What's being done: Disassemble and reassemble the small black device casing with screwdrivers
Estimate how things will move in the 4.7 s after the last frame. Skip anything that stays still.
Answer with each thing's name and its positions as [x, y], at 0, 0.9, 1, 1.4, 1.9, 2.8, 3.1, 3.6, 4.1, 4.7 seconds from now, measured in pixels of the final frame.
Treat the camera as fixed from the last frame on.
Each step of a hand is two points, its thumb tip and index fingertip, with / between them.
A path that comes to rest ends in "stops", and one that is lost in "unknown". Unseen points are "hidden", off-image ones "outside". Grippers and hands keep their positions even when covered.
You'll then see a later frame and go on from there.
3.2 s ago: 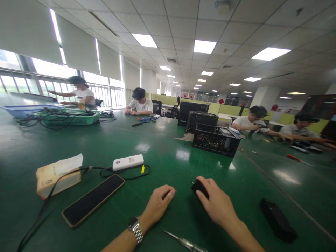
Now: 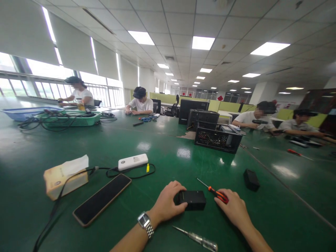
orange and black screwdriver: [215, 193] [226, 176] [223, 169] [211, 174] [209, 173] [202, 179] [208, 176] [209, 197] stops
clear tester screwdriver: [197, 239] [197, 239] [197, 239] [197, 239] [197, 239] [197, 239] [197, 239] [197, 239] [196, 234] [217, 201]
left hand: [186, 206]/[187, 193] [186, 205]/[186, 194] [186, 205]/[186, 194] [186, 204]/[187, 194] [186, 204]/[187, 194] [186, 205]/[187, 194] [184, 203]/[184, 193] [185, 202]/[185, 192] [182, 199]/[181, 190] [182, 203]/[182, 194]
right hand: [218, 197]/[217, 193] [232, 165]/[230, 166] [230, 158]/[227, 160] [216, 162]/[214, 162] [213, 163]/[211, 163] [205, 169]/[203, 168] [214, 166]/[212, 167] [220, 205]/[219, 203] [206, 238]/[205, 237] [223, 205]/[221, 206]

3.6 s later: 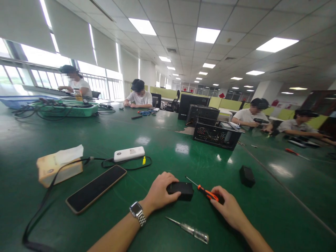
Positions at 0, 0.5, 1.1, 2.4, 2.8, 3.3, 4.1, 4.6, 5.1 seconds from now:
black power adapter casing: [181, 190] [178, 189] [179, 193] [188, 204] [187, 204] [186, 202] [189, 200] [188, 201] [189, 203]
clear tester screwdriver: [189, 230] [188, 226] [211, 195] [214, 202] [217, 203] [214, 211] [197, 208] [205, 214] [207, 249]
left hand: [178, 194]/[180, 185] [177, 191]/[176, 184] [176, 196]/[177, 187] [185, 211]/[186, 197] [184, 210]/[185, 196] [183, 209]/[183, 196] [186, 208]/[185, 198] [186, 205]/[185, 195] [191, 214]/[189, 196]
right hand: [213, 199]/[213, 197] [198, 230]/[197, 229] [217, 199]/[215, 200] [221, 204]/[217, 205] [224, 202]/[224, 206] [216, 216]/[219, 220] [199, 209]/[204, 217] [207, 212]/[220, 227] [201, 219]/[202, 203]

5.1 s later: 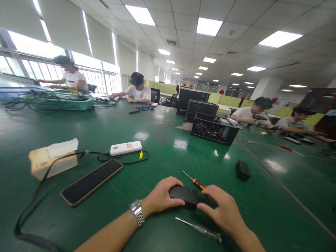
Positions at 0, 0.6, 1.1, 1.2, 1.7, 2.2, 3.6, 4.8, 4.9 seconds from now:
black power adapter casing: [243, 170] [243, 170] [243, 170] [243, 170] [243, 170] [243, 170] [243, 170] [184, 195] [184, 194]
black power adapter casing: [184, 196] [263, 181] [259, 186] [259, 186] [261, 185] [259, 185] [257, 182] [261, 186] [261, 186]
left hand: [186, 206]/[184, 189] [197, 233]/[199, 204] [184, 198]/[185, 187] [183, 197]/[185, 186] [182, 196]/[184, 187] [181, 193]/[183, 186] [181, 191]/[184, 187] [183, 200]/[184, 181] [183, 196]/[183, 185]
right hand: [195, 211]/[197, 196] [263, 180]/[270, 180] [261, 183]/[264, 185] [261, 183]/[266, 185] [257, 180]/[269, 179] [260, 185]/[267, 183] [257, 185]/[260, 180] [198, 198]/[194, 183] [204, 195]/[202, 184]

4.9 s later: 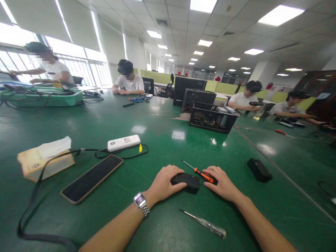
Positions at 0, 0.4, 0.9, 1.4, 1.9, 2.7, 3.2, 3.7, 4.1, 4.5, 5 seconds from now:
black power adapter casing: [186, 183] [188, 183] [189, 185] [188, 185] [189, 185] [188, 185] [188, 184] [184, 182] [180, 179] [177, 175] [176, 180]
orange and black screwdriver: [202, 174] [225, 161] [210, 159] [209, 161] [210, 161] [202, 172] [201, 179] [212, 166] [211, 182] stops
clear tester screwdriver: [204, 223] [204, 223] [204, 223] [204, 223] [204, 223] [204, 223] [204, 223] [204, 223] [204, 223] [209, 194] [217, 186]
left hand: [185, 185]/[185, 174] [187, 188]/[184, 177] [190, 192]/[185, 180] [189, 192]/[185, 180] [188, 193]/[185, 180] [189, 193]/[185, 181] [188, 193]/[185, 181] [184, 188]/[184, 176] [179, 188]/[182, 174] [176, 179]/[176, 171] [175, 183]/[177, 173]
right hand: [206, 182]/[203, 172] [233, 152]/[228, 154] [214, 150]/[213, 153] [215, 150]/[213, 153] [214, 151]/[212, 154] [204, 159]/[205, 164] [200, 172]/[201, 169] [217, 173]/[219, 172] [209, 197]/[214, 195] [214, 201]/[217, 203] [218, 188]/[220, 191]

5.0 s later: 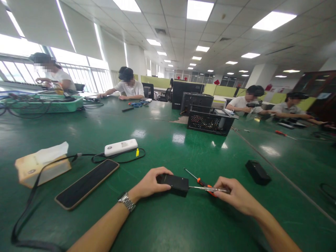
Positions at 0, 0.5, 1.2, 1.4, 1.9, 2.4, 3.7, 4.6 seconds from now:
black power adapter casing: [174, 185] [175, 185] [176, 188] [176, 188] [178, 188] [182, 191] [187, 196] [187, 194]
clear tester screwdriver: [211, 189] [211, 187] [212, 189] [213, 189] [209, 197] [209, 194] [202, 200] hidden
left hand: [171, 187]/[173, 177] [171, 188]/[173, 177] [173, 191]/[175, 180] [174, 191]/[176, 181] [177, 192]/[178, 182] [180, 195]/[181, 183] [185, 200]/[185, 188] [181, 201]/[184, 189]
right hand: [214, 192]/[216, 195] [215, 190]/[218, 191] [214, 191]/[217, 194] [216, 191]/[217, 194] [211, 199]/[209, 201] [213, 194]/[208, 196] [205, 191]/[203, 200] [203, 194]/[201, 200]

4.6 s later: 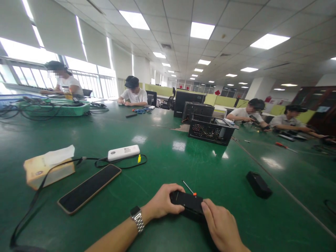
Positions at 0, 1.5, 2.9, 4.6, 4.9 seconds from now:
left hand: [182, 211]/[185, 198] [183, 211]/[185, 197] [186, 209]/[188, 196] [181, 204]/[183, 199] [181, 209]/[185, 194]
right hand: [204, 204]/[202, 211] [201, 212]/[201, 208] [200, 207]/[207, 213] unknown

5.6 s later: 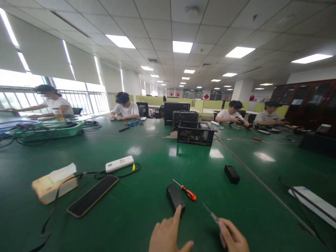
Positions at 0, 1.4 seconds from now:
black power adapter casing: [175, 198] [170, 212]
clear tester screwdriver: [216, 219] [201, 226]
left hand: [184, 239]/[178, 205] [173, 226]/[176, 207]
right hand: [219, 221]/[215, 222] [204, 229]/[202, 228]

